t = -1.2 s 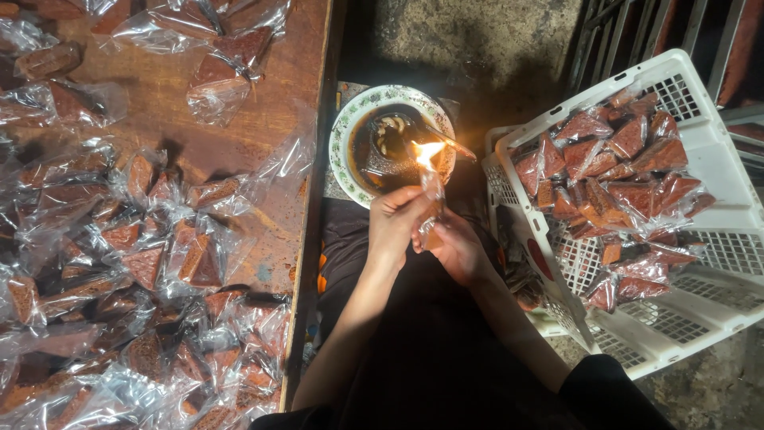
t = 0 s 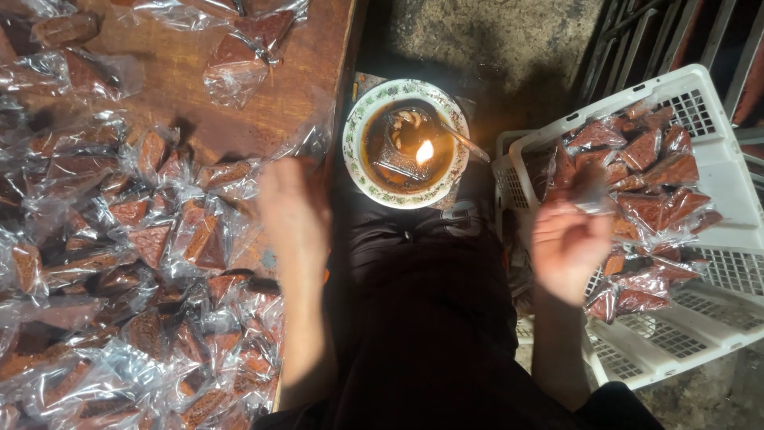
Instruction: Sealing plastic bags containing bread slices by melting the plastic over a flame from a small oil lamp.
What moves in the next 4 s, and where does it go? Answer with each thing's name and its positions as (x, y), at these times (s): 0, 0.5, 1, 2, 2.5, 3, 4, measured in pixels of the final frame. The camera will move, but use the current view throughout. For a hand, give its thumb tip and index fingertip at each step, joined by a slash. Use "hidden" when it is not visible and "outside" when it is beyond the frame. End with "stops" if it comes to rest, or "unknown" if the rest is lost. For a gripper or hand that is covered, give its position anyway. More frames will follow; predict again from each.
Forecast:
bread slice in clear plastic bag: (227, 176) (173, 160) (426, 200) (432, 232) (440, 205) (449, 205) (674, 194)
bread slice in clear plastic bag: (202, 238) (202, 238) (202, 238) (202, 238) (202, 238) (202, 238) (224, 219)
left hand: (310, 172)/(310, 170) (180, 169)/(189, 179) (419, 220)/(417, 219) (431, 239)/(420, 255) (440, 180)/(444, 186) (449, 187)/(446, 189) (264, 239)/(245, 236)
right hand: (613, 190)/(593, 182) (526, 199)/(500, 190) (446, 220)/(460, 193) (425, 231)/(426, 204) (455, 205)/(431, 217) (465, 213)/(459, 210) (627, 209)/(586, 182)

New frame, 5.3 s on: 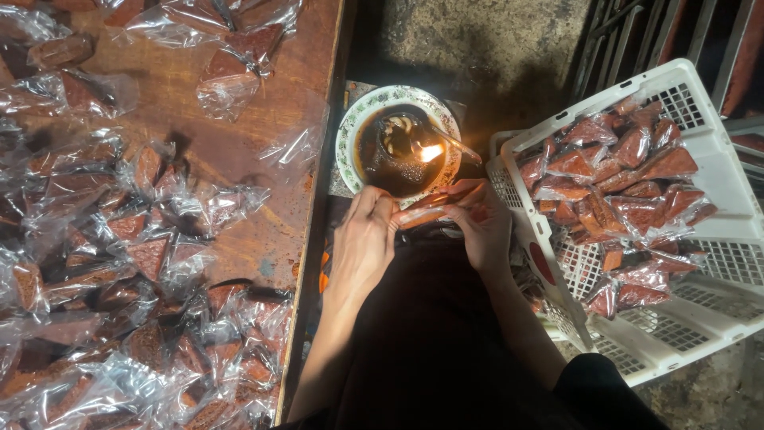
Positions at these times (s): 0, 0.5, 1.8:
bread slice in clear plastic bag: (432, 208) (426, 229) (442, 230)
left hand: (409, 214)/(392, 223) (422, 232)/(418, 241) (455, 238)/(402, 241)
right hand: (443, 202)/(453, 199) (422, 233)/(422, 204) (451, 215)/(438, 210)

